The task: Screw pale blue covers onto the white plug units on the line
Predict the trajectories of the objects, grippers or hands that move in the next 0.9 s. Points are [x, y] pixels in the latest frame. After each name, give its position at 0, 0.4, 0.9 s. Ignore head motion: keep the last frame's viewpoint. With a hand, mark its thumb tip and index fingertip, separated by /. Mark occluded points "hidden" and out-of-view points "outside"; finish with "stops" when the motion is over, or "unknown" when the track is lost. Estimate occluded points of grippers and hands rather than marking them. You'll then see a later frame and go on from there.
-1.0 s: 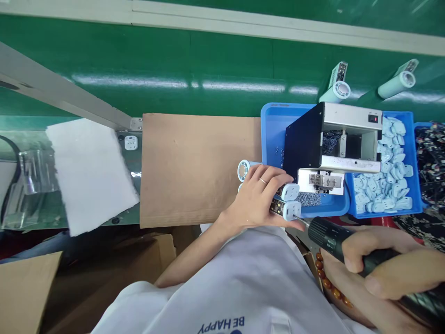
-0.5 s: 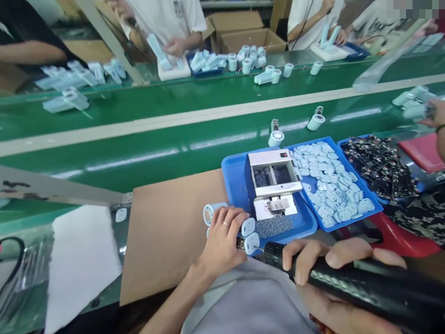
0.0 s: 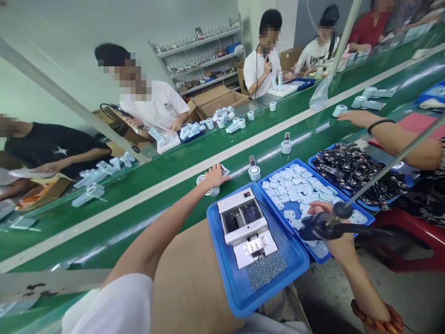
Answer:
black electric screwdriver: [323, 226] [257, 227] [257, 227]
pair of pale blue plug units: [212, 181] [224, 177] [224, 177]
pale blue plug unit: [254, 170] [254, 170] [233, 147]
left hand: [229, 176]/[223, 169] [247, 163]/[241, 160] [241, 132]/[238, 135]
right hand: [314, 211]/[310, 207] [302, 210]/[305, 206] [323, 222]/[318, 217]

